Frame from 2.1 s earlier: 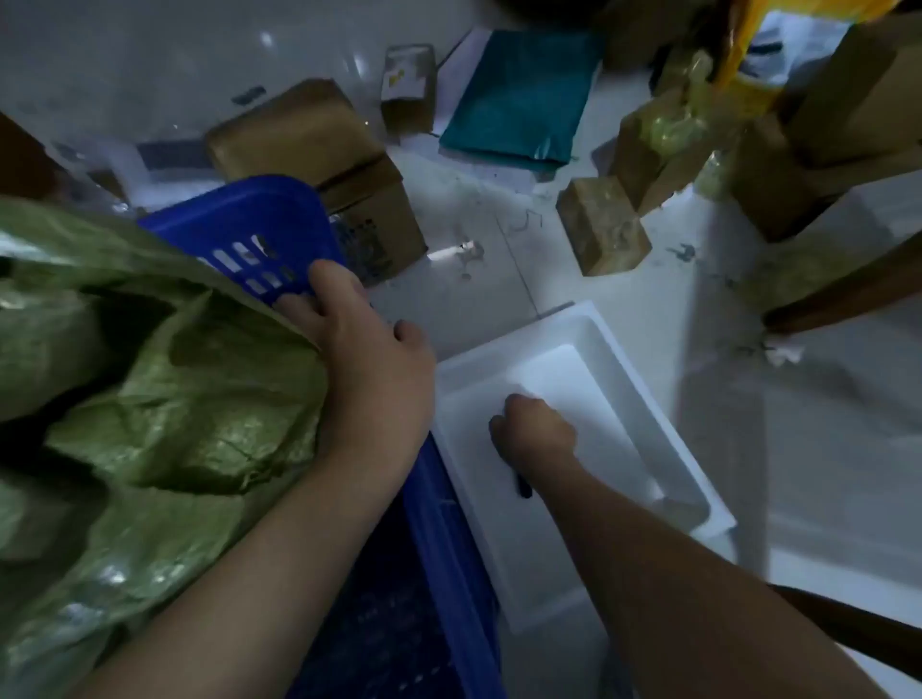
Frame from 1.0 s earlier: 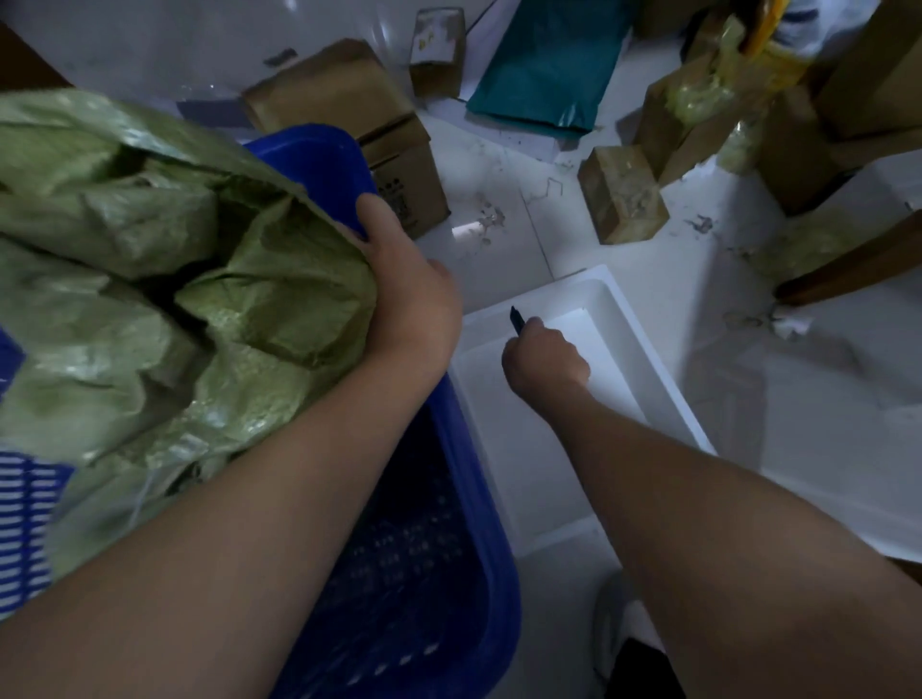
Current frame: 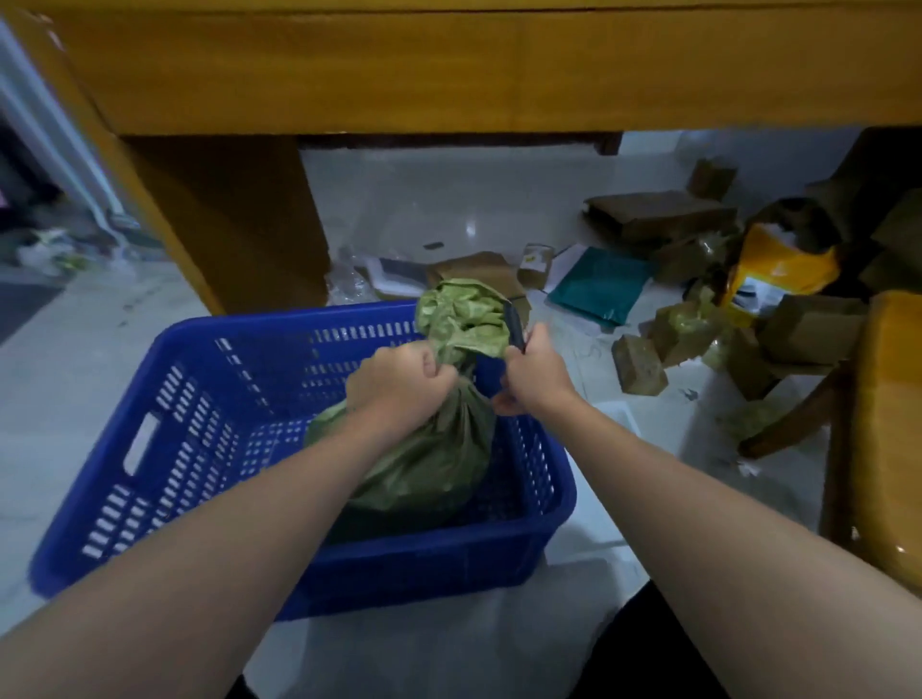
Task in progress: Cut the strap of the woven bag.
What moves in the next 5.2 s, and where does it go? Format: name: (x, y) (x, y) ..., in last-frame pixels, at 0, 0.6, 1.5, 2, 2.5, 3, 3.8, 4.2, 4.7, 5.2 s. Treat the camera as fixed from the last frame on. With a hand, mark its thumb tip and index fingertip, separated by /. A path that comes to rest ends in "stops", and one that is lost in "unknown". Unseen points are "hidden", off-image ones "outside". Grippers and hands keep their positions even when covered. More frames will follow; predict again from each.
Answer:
black utility knife: (517, 337) (489, 342) (362, 378) (356, 393) (364, 395) (371, 392) (383, 379) (379, 359) (393, 385) (416, 379)
green woven bag: (425, 425) (423, 409) (337, 435) (333, 432) (335, 429) (340, 428) (357, 425) (365, 419) (365, 417) (372, 415)
left hand: (443, 366)/(424, 383) (459, 356)/(454, 350) (330, 379)/(351, 386) (332, 366)/(347, 370) (334, 367)/(346, 369) (341, 363)/(353, 364) (358, 362)/(374, 370) (363, 359)/(374, 365) (364, 363)/(375, 367) (367, 361)/(391, 373)
right hand: (515, 350)/(513, 350) (476, 338)/(473, 343) (365, 376)/(357, 392) (347, 379)/(340, 395) (356, 386)/(353, 398) (366, 382)/(363, 392) (375, 369)/(372, 372) (375, 362)/(377, 383) (380, 368)/(373, 376) (404, 359)/(397, 371)

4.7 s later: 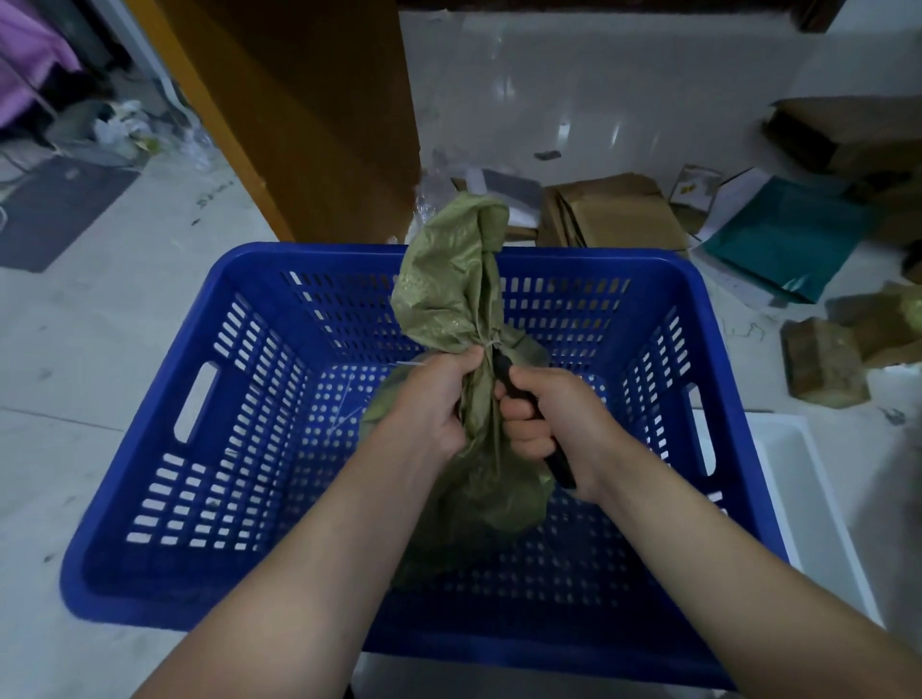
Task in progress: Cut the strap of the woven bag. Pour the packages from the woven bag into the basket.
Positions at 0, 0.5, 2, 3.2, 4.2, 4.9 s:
black utility knife: (527, 406) (562, 401) (574, 337) (574, 312) (482, 172) (558, 316)
green woven bag: (475, 440) (481, 430) (494, 450) (477, 414) (473, 336) (401, 415)
left hand: (480, 353)/(497, 368) (483, 350)/(512, 368) (485, 372)/(509, 385) (454, 268)/(500, 278) (491, 353)/(481, 388) (465, 325)/(501, 336)
right hand: (506, 371)/(501, 392) (543, 361)/(536, 386) (489, 376)/(560, 319) (466, 397)/(530, 276) (451, 222)/(497, 234) (544, 384)/(543, 360)

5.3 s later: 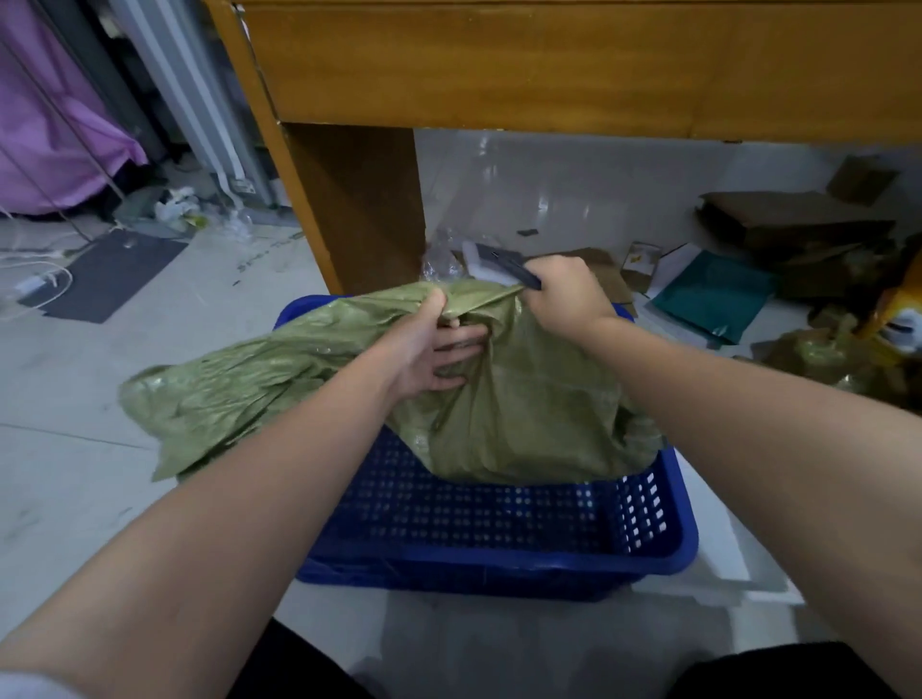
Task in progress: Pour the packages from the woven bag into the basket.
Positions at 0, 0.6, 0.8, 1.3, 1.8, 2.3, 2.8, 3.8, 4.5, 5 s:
black utility knife: (519, 271) (537, 237) (537, 232) (569, 264) (513, 183) (572, 247) (573, 215) (566, 91) (649, 29) outside
green woven bag: (454, 382) (455, 342) (456, 331) (501, 391) (500, 357) (480, 338) (487, 331) (485, 300) (498, 241) (521, 248)
left hand: (439, 291)/(472, 320) (588, 378)/(546, 370) (560, 340)/(544, 359) (465, 258)/(482, 257) (531, 308)/(469, 226) (471, 212)/(476, 193) (445, 192)/(449, 173) (468, 85)/(456, 59) (522, 145)/(424, 75) (467, 145)/(456, 139)
right hand: (538, 293)/(540, 301) (522, 262)/(536, 268) (522, 259)/(533, 265) (515, 304)/(531, 290) (488, 215)/(512, 217) (531, 271)/(537, 267) (526, 234)/(558, 228) (528, 132)/(544, 134) (590, 53)/(580, 49) (631, 39)/outside

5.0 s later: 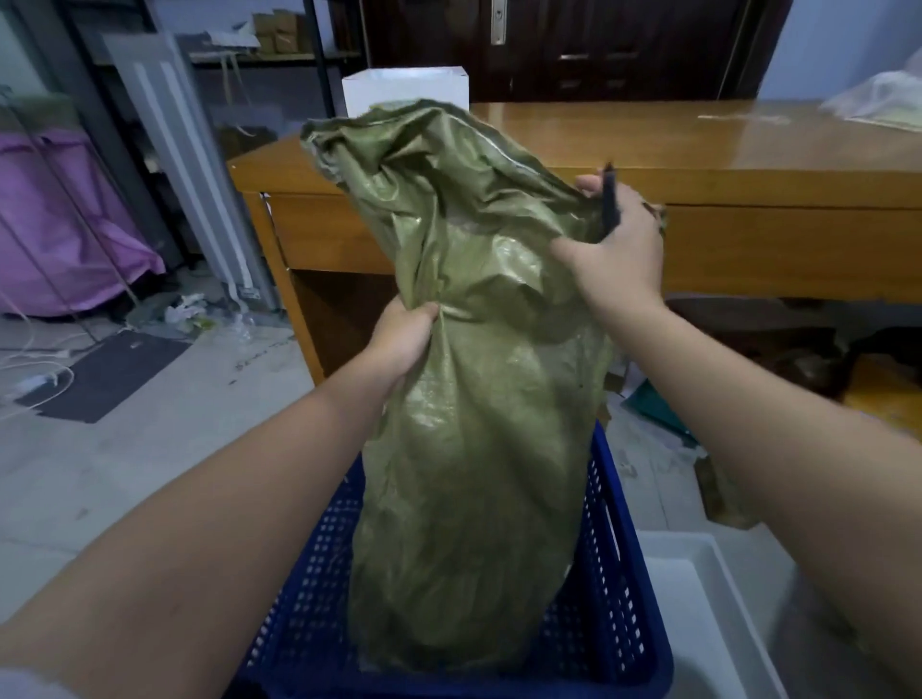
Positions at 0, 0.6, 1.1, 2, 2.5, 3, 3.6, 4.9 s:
black utility knife: (609, 206) (577, 321) (628, 265) (639, 289) (633, 281) (619, 284) (575, 346) (611, 422)
green woven bag: (483, 382) (472, 368) (482, 289) (491, 314) (470, 331) (457, 384) (460, 434) (477, 416)
left hand: (437, 300)/(430, 290) (404, 282)/(402, 293) (403, 253)/(390, 248) (387, 284)/(354, 293) (311, 330)/(326, 325) (328, 371)/(318, 374) (350, 422)/(331, 425) (381, 331)/(389, 328)
right hand: (553, 241)/(571, 186) (533, 326)/(535, 333) (590, 237)/(589, 239) (590, 285)/(606, 295) (604, 289)/(625, 270) (611, 307)/(614, 290) (553, 401)/(577, 393) (542, 392)/(576, 413)

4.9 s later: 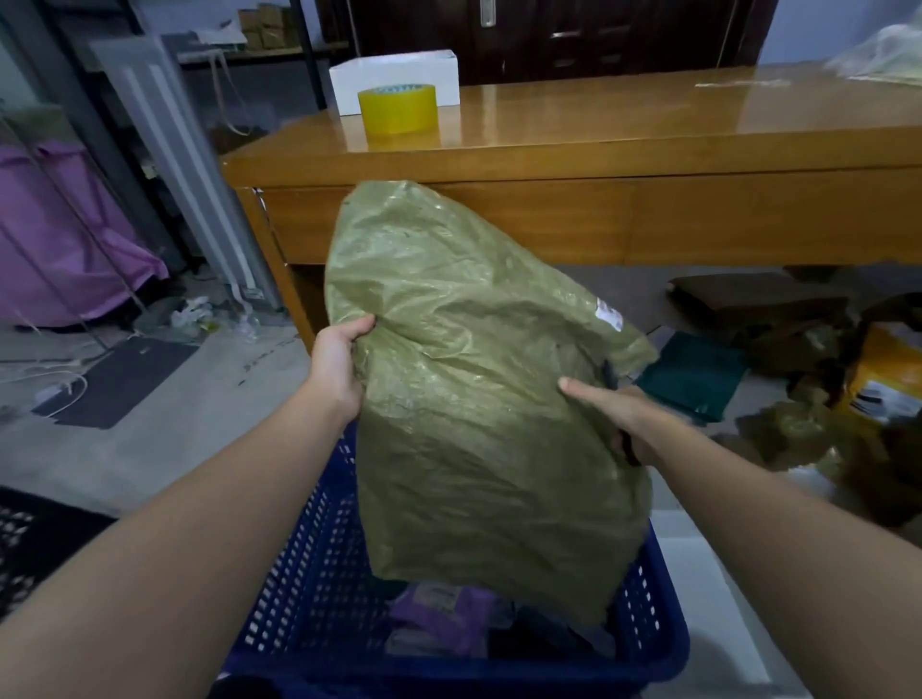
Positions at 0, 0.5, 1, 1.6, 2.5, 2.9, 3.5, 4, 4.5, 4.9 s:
black utility knife: (618, 404) hidden hidden (616, 336) (539, 368) (560, 334) (559, 330) (563, 347) (593, 411) (592, 332)
green woven bag: (483, 404) (466, 387) (504, 407) (487, 454) (464, 385) (467, 393) (487, 409) (474, 374) (480, 381) (513, 408)
left hand: (382, 322)/(390, 319) (369, 340)/(382, 343) (409, 405)/(390, 337) (352, 379)/(350, 367) (499, 489)/(499, 435) (448, 388)/(389, 383) (485, 375)/(497, 372) (456, 350)/(449, 337) (421, 331)/(436, 326) (375, 337)/(376, 320)
right hand: (546, 376)/(583, 397) (530, 374)/(524, 390) (571, 375)/(569, 381) (573, 364)/(601, 362) (499, 354)/(496, 362) (520, 346)/(517, 351) (520, 354)/(508, 366) (525, 365)/(518, 340) (554, 314)/(548, 352) (536, 371)/(556, 373)

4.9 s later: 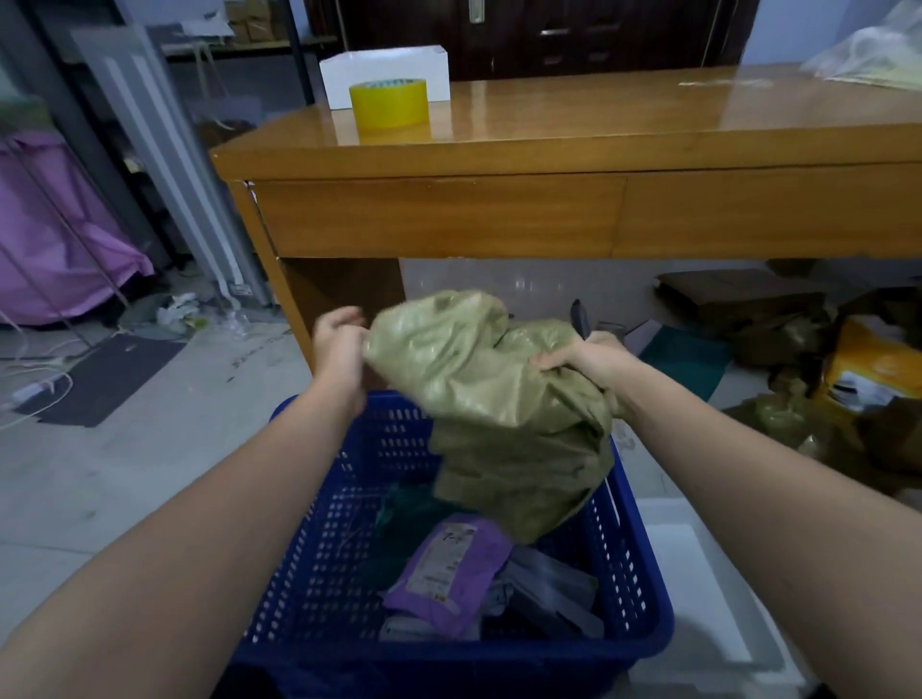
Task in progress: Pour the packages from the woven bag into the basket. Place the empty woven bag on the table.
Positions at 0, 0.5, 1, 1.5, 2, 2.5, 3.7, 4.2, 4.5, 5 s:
black utility knife: (581, 321) (590, 294) (558, 312) (554, 321) (589, 261) (664, 84) (588, 60) outside (687, 5) (782, 245)
green woven bag: (504, 396) (536, 381) (513, 412) (494, 388) (501, 334) (552, 102) (536, 59) (556, 18) outside (604, 34)
left hand: (369, 328)/(369, 311) (482, 364)/(479, 317) (482, 389)/(489, 358) (475, 327)/(479, 327) (472, 285)/(397, 230) (531, 109)/(467, 55) (540, 72)/(525, 58) outside (639, 12)/(639, 15) (718, 258)/(717, 278)
right hand: (527, 359)/(546, 362) (524, 334)/(525, 327) (511, 370)/(511, 349) (513, 381)/(501, 351) (531, 307)/(540, 290) (610, 61)/(576, 97) (584, 76)/(585, 93) (636, 1)/(615, 9) (685, 23)/(662, 21) (775, 252)/(772, 278)

